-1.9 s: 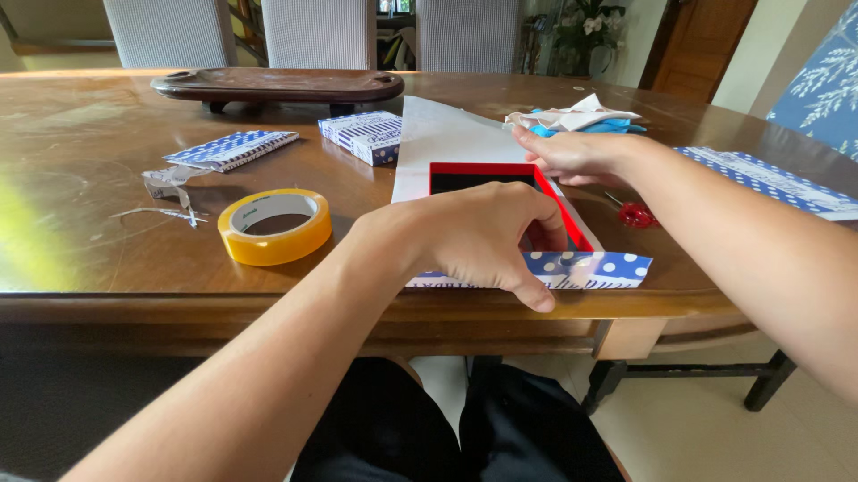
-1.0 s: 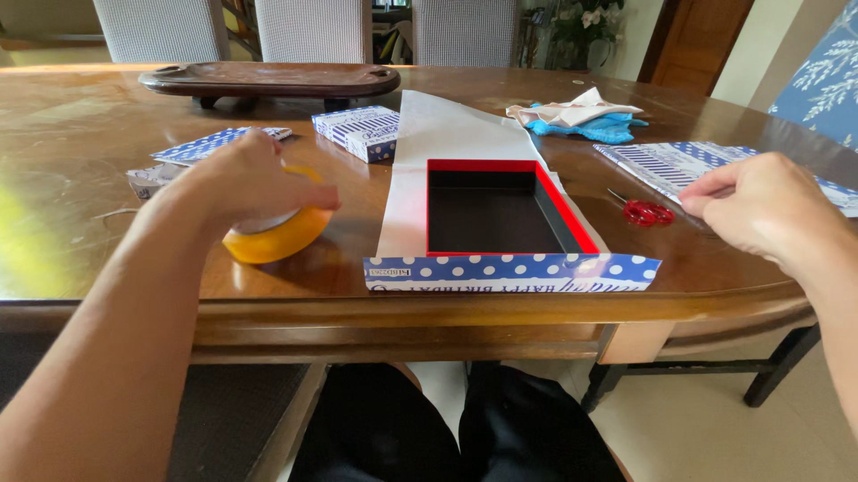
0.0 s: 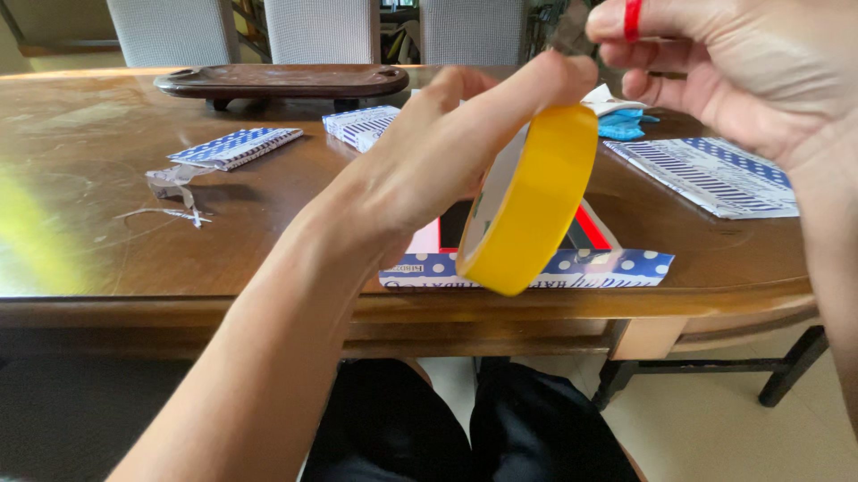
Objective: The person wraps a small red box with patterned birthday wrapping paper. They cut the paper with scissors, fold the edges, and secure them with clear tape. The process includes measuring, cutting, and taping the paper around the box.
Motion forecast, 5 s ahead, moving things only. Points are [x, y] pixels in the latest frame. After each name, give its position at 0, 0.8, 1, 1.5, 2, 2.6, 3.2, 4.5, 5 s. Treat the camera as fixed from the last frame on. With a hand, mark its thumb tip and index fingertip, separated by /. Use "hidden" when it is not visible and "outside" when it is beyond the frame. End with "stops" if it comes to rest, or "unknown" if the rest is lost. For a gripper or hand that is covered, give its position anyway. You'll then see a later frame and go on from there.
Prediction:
red box with black interior: [579, 225] [579, 225] [579, 225] [579, 225] [579, 225] [579, 225] [504, 204] hidden hidden
blue and white birthday wrapping paper sheet: [590, 268] [590, 268] [590, 268] [590, 268] [590, 268] [475, 145] [516, 259] [540, 163] [543, 166]
yellowish roll of clear tape: [530, 198] [526, 227] [530, 232] [466, 214] [332, 227] stops
small red-handled scissors: [631, 19] [686, 92] [679, 82] [648, 114] [639, 214] stops
piece of clear tape: hidden hidden hidden [573, 54] [549, 97] [532, 128] [499, 170] [573, 89] [535, 114]
left hand: [572, 85]/[531, 111] [600, 128]/[584, 15] [613, 139]/[614, 19] [528, 167]/[543, 24] [407, 179]/[410, 62] [465, 251]/[465, 180] [461, 249]/[456, 217] [472, 131]/[470, 119] [478, 136]/[475, 121]
right hand: [607, 17]/[603, 20] [711, 68]/[687, 163] [697, 71]/[693, 151] [655, 138]/[643, 163] [637, 151]/[633, 152] [545, 137]/[530, 136] [530, 239]/[519, 184] [605, 52]/[590, 67] [559, 72]/[548, 88]

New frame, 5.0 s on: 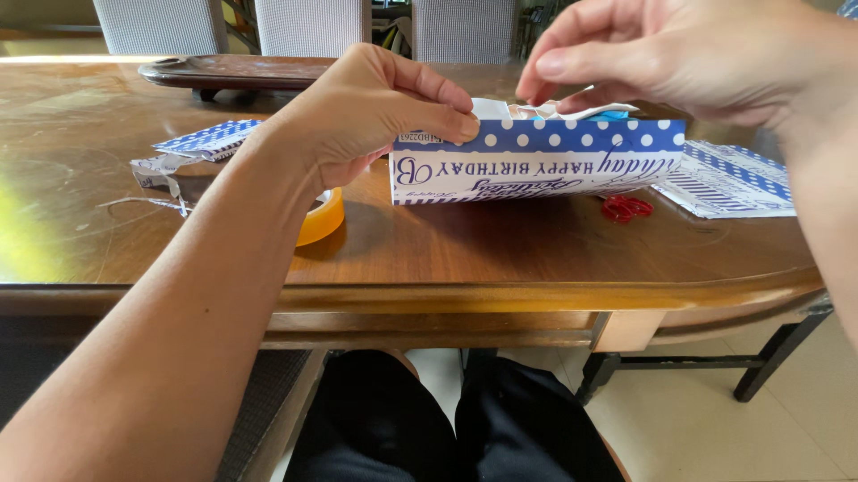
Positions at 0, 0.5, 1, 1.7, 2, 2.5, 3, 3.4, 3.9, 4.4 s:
red box with black interior: hidden hidden hidden hidden hidden hidden hidden [512, 162] [530, 205] [528, 181]
blue and white birthday wrapping paper sheet: [534, 161] [537, 165] [537, 166] [539, 167] [540, 166] [542, 168] [540, 178] [537, 207] [544, 275] [447, 131]
piece of clear tape: [526, 110] [550, 118] [543, 120] [543, 123] [542, 121] [536, 122] [531, 132] hidden hidden hidden
left hand: [469, 131]/[466, 116] [467, 132]/[467, 117] [466, 131]/[467, 114] [469, 134]/[469, 117] [468, 132]/[468, 115] [469, 133]/[469, 115] [471, 142]/[471, 121] [466, 181]/[470, 160] [470, 257]/[469, 232] [528, 284]/[523, 230]
right hand: [550, 67]/[539, 83] [580, 95]/[569, 111] [567, 117]/[560, 125] [564, 141]/[558, 134] [567, 138]/[558, 128] [559, 139]/[545, 128] [546, 145]/[540, 152] [528, 192]/[539, 192] [556, 132]/[538, 151] [453, 106]/[468, 155]

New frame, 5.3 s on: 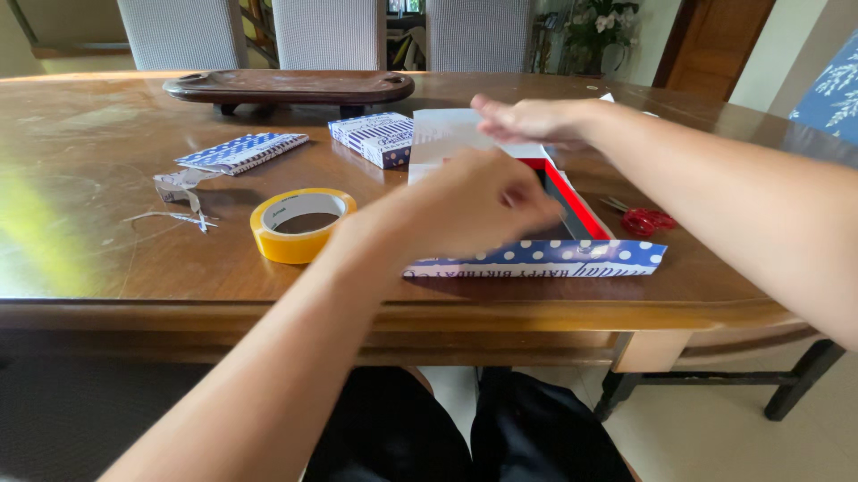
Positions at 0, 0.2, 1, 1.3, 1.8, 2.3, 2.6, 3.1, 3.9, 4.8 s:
red box with black interior: [560, 201] [560, 201] [560, 201] [560, 201] [560, 201] [560, 201] [560, 201] [560, 201] [560, 201] [503, 196]
blue and white birthday wrapping paper sheet: [456, 137] [456, 137] [456, 137] [456, 137] [456, 137] [456, 137] [456, 137] [456, 137] [456, 137] [473, 144]
yellowish roll of clear tape: [300, 225] [300, 225] [469, 189] [563, 272] [611, 269] [571, 282] [540, 293] [541, 321] [324, 237] [282, 244]
small red-handled scissors: [643, 220] [643, 220] [643, 220] [643, 220] [644, 220] [644, 220] [656, 158] [649, 185] [662, 192] [657, 214]
piece of clear tape: hidden hidden hidden hidden hidden hidden hidden hidden [380, 143] [492, 174]
left hand: [533, 220]/[513, 228] [376, 211]/[320, 145] [500, 169]/[440, 72] [613, 206]/[595, 219] [651, 205]/[591, 97] [603, 219]/[565, 145] [570, 234]/[550, 145] [587, 281]/[590, 151] [373, 243]/[379, 125] [465, 275]/[457, 218]
right hand: [478, 101]/[484, 129] [538, 64]/[515, 91] [530, 85]/[507, 93] [571, 86]/[567, 82] [621, 92]/[585, 102] [658, 223]/[662, 218] [665, 164]/[664, 189] [667, 190]/[668, 238] [658, 198]/[670, 198] [511, 224]/[506, 179]

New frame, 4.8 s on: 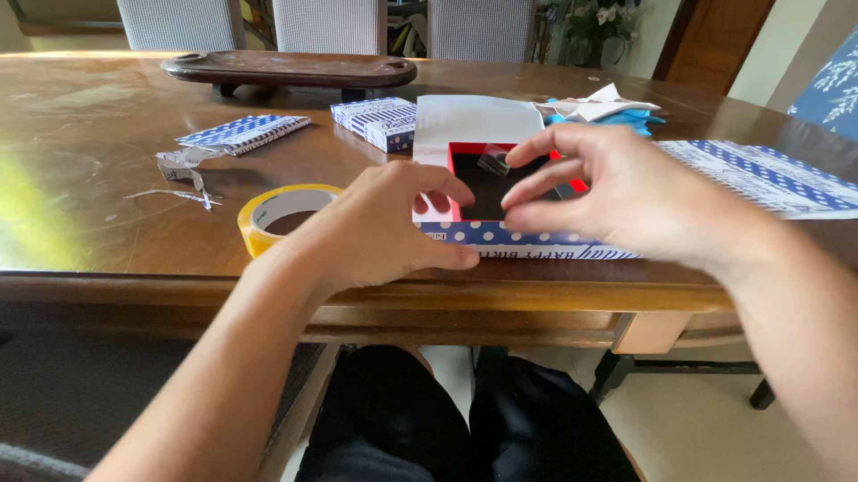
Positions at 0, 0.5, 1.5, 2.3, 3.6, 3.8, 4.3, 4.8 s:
red box with black interior: [503, 185] [505, 166] hidden hidden hidden hidden hidden hidden
blue and white birthday wrapping paper sheet: [476, 130] [512, 208] [547, 178] [543, 192] [545, 197] stops
small red-handled scissors: [657, 204] [655, 225] stops
piece of clear tape: [493, 161] [523, 128] [524, 130] [528, 140] [534, 139] stops
left hand: [464, 261]/[457, 204] [484, 199]/[482, 191] [500, 151]/[501, 137] [502, 167]/[506, 150] [512, 165]/[510, 159] [512, 173]/[510, 160] [515, 172]/[513, 159] [518, 171]/[518, 156]
right hand: [512, 210]/[507, 167] [534, 181]/[527, 121] [554, 111]/[531, 119] [537, 152]/[532, 140] [548, 150]/[546, 98] [543, 154]/[542, 125] [547, 155]/[545, 125] [547, 153]/[548, 124]

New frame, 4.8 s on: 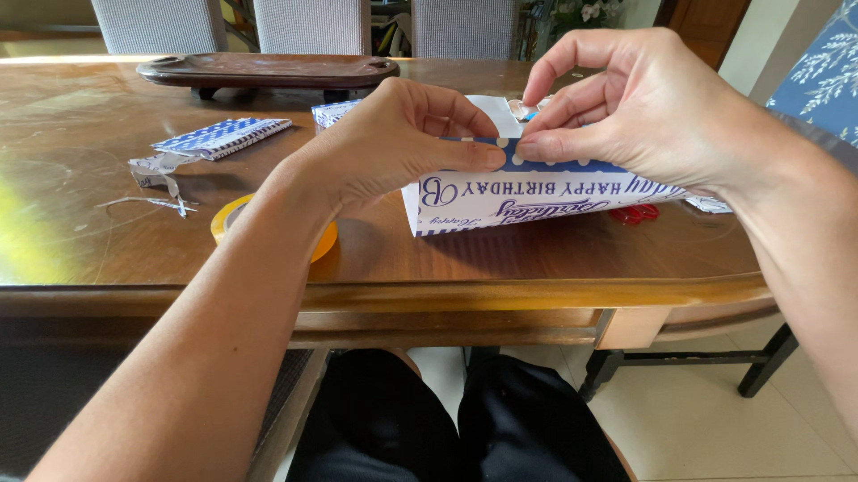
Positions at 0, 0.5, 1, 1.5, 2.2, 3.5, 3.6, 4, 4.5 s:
red box with black interior: hidden hidden hidden hidden hidden [532, 186] [532, 185] [513, 176] [501, 173]
blue and white birthday wrapping paper sheet: [530, 191] [530, 189] [531, 193] [529, 194] [535, 195] [557, 251] [559, 250] [526, 263] [528, 267]
left hand: [497, 162]/[498, 147] [496, 156]/[497, 147] [494, 167]/[496, 152] [495, 170]/[497, 148] [501, 171]/[498, 135] [497, 265]/[477, 241] [498, 267]/[482, 235] [489, 274]/[482, 172] [487, 270]/[472, 173]
right hand: [527, 143]/[528, 112] [532, 145]/[513, 126] [528, 154]/[508, 142] [530, 160]/[512, 140] [532, 156]/[523, 132] [617, 140]/[596, 146] [615, 148]/[591, 155] [503, 245]/[493, 237] [504, 243]/[508, 250]

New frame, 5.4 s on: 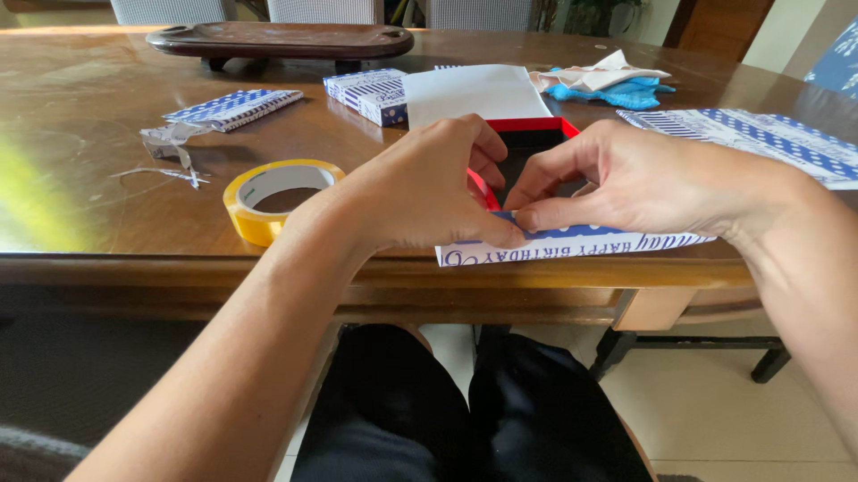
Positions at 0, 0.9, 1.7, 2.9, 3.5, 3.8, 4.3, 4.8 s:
red box with black interior: [523, 154] [550, 171] [548, 165] [553, 169] [533, 180] [534, 179] [545, 191] [588, 236]
blue and white birthday wrapping paper sheet: [556, 245] [571, 241] [471, 110] [490, 111] [517, 94] [534, 85] [513, 122] [523, 175]
left hand: [505, 250]/[491, 157] [520, 225]/[520, 218] [570, 263]/[581, 234] [567, 258]/[588, 250] [504, 258]/[536, 238] [597, 328]/[493, 250] [679, 315]/[533, 283] [677, 333]/[584, 202]
right hand: [512, 227]/[509, 235] [602, 224]/[603, 222] [516, 80]/[518, 115] [590, 104]/[591, 110] [577, 91]/[557, 87] [610, 58]/[582, 69] [624, 173]/[602, 165] [561, 52]/[551, 100]

